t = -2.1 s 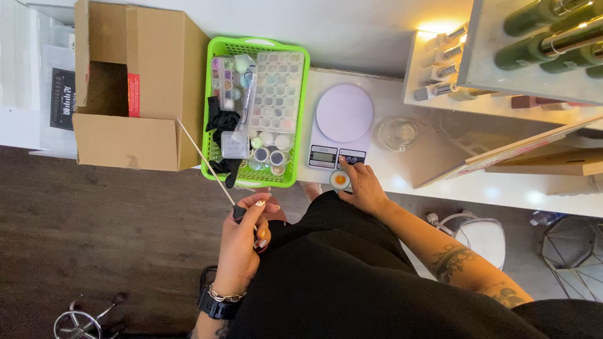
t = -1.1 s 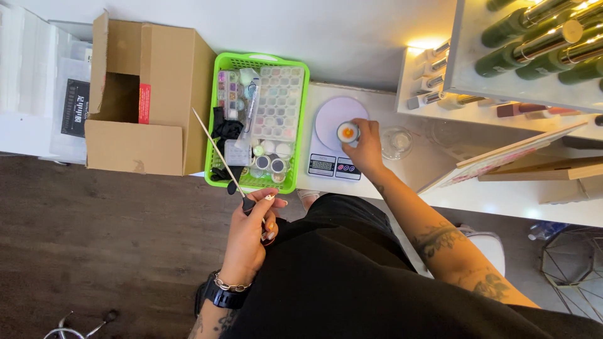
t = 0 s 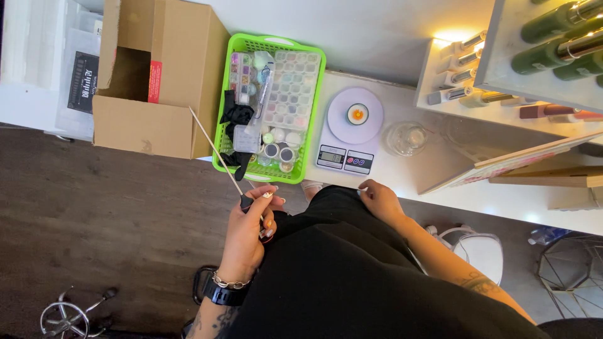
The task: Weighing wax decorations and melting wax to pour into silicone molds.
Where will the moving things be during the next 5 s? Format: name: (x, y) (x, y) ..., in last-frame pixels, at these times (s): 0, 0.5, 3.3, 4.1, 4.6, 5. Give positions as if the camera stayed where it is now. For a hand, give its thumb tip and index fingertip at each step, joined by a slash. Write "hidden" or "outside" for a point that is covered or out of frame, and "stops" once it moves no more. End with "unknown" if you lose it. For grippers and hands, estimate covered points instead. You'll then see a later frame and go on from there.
probe thermometer with black handle: (236, 186) (233, 180) outside outside outside outside
round glass candle with orange flower: (357, 114) (357, 114) (156, 266) outside outside outside
left hand: (268, 195)/(272, 191) (265, 190)/(269, 186) outside/(188, 338) outside outside outside
right hand: (361, 193)/(362, 187) (361, 189)/(360, 183) (210, 225)/(198, 201) outside outside outside

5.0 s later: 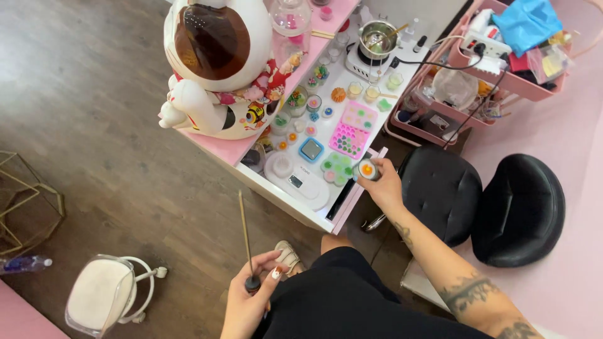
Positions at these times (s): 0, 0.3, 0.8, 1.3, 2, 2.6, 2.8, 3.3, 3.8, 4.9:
probe thermometer with black handle: (251, 268) (222, 290) (251, 305) (257, 312) (285, 260) outside outside outside outside outside
round glass candle with orange flower: (367, 169) (340, 110) (330, 95) (320, 96) (320, 96) hidden hidden hidden hidden hidden
heart-shaped wax with blue flower: (328, 112) (328, 112) (328, 112) (323, 109) (352, 105) outside outside outside outside outside
left hand: (276, 272)/(278, 254) (278, 285)/(271, 273) (315, 293)/(311, 277) (318, 293)/(310, 283) (307, 244)/(303, 239) outside outside outside outside outside
right hand: (355, 178)/(367, 162) (335, 128)/(340, 111) (328, 118)/(329, 100) (325, 103)/(319, 91) (349, 106)/(349, 87) outside outside outside outside outside

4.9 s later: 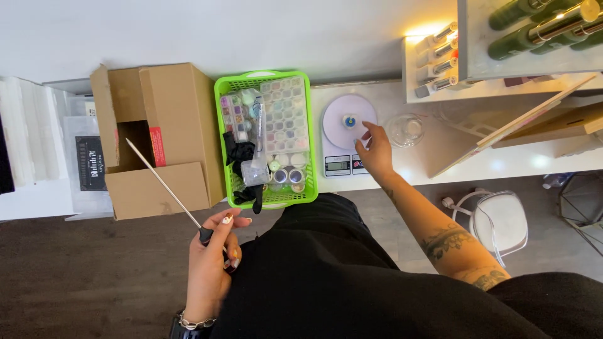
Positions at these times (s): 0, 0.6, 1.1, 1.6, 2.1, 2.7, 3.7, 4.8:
probe thermometer with black handle: (193, 219) (213, 205) (220, 204) (225, 202) (229, 202) (213, 227) (412, 328) outside
heart-shaped wax with blue flower: (350, 121) (350, 121) (350, 121) (350, 121) (350, 121) (349, 130) outside hidden
left hand: (224, 219)/(236, 214) (244, 208)/(254, 202) (251, 206)/(260, 201) (255, 206)/(265, 201) (260, 206)/(269, 202) (243, 227)/(253, 220) outside outside
right hand: (357, 143)/(363, 123) (364, 182)/(361, 177) (362, 182)/(357, 178) (363, 183)/(357, 180) (355, 165)/(362, 145) (343, 132)/(352, 114) outside outside

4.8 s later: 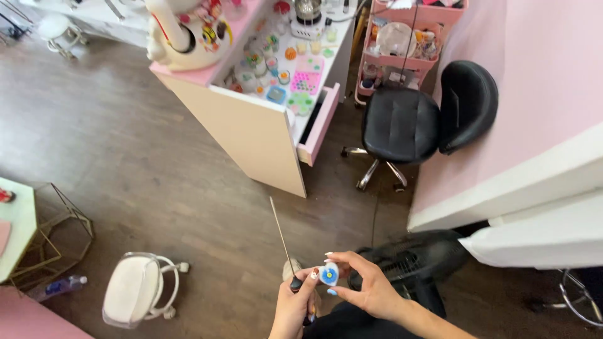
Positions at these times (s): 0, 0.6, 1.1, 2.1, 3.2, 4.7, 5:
probe thermometer with black handle: (291, 266) (233, 183) (227, 149) (261, 132) (264, 127) (269, 131) (277, 143)
heart-shaped wax with blue flower: (329, 274) (263, 151) (307, 61) (318, 59) (291, 64) (297, 70) (297, 70)
heart-shaped wax with orange flower: hidden (267, 94) (267, 94) (267, 94) (267, 94) (278, 78) (285, 72)
left hand: (313, 272)/(324, 274) (254, 184)/(265, 182) (251, 139)/(256, 138) (274, 118)/(271, 128) (274, 114)/(271, 124) (278, 115)/(275, 126) (285, 125)/(285, 130)
right hand: (332, 294)/(328, 260) (283, 194)/(284, 171) (320, 95)/(315, 79) (323, 75)/(320, 67) (292, 69)/(287, 63) (280, 84)/(278, 76) (290, 76)/(286, 69)

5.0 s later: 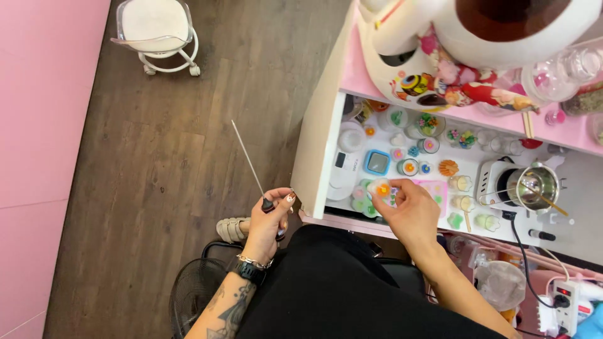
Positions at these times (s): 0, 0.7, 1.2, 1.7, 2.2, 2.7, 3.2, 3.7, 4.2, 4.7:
probe thermometer with black handle: (260, 188) outside outside outside outside outside outside outside outside outside
heart-shaped wax with orange flower: (381, 188) (68, 325) outside outside outside outside outside outside outside outside
left hand: (290, 198)/(289, 193) outside/(79, 319) outside outside outside outside outside outside outside outside
right hand: (374, 197)/(391, 185) outside outside outside outside outside outside outside outside outside

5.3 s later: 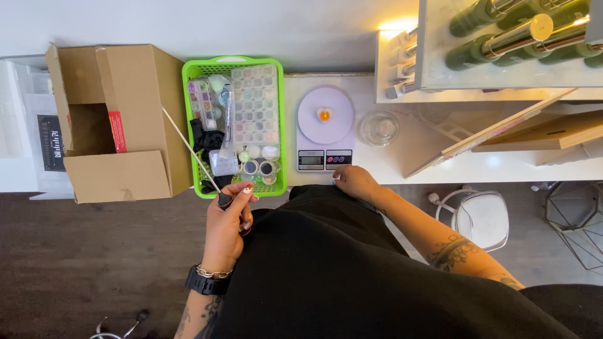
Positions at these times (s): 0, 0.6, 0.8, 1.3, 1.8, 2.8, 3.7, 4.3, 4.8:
probe thermometer with black handle: (215, 185) (209, 191) (204, 200) (167, 255) outside outside outside outside outside
heart-shaped wax with orange flower: (324, 114) (324, 114) (304, 89) (300, 87) (192, 303) outside outside outside hidden
left hand: (246, 190)/(250, 187) (239, 193)/(242, 189) (233, 198)/(236, 194) (193, 242)/(197, 235) outside outside outside outside outside
right hand: (336, 182)/(335, 177) (307, 124)/(324, 91) (304, 105)/(319, 73) (312, 92)/(319, 75) (220, 268)/(208, 258) outside outside outside outside

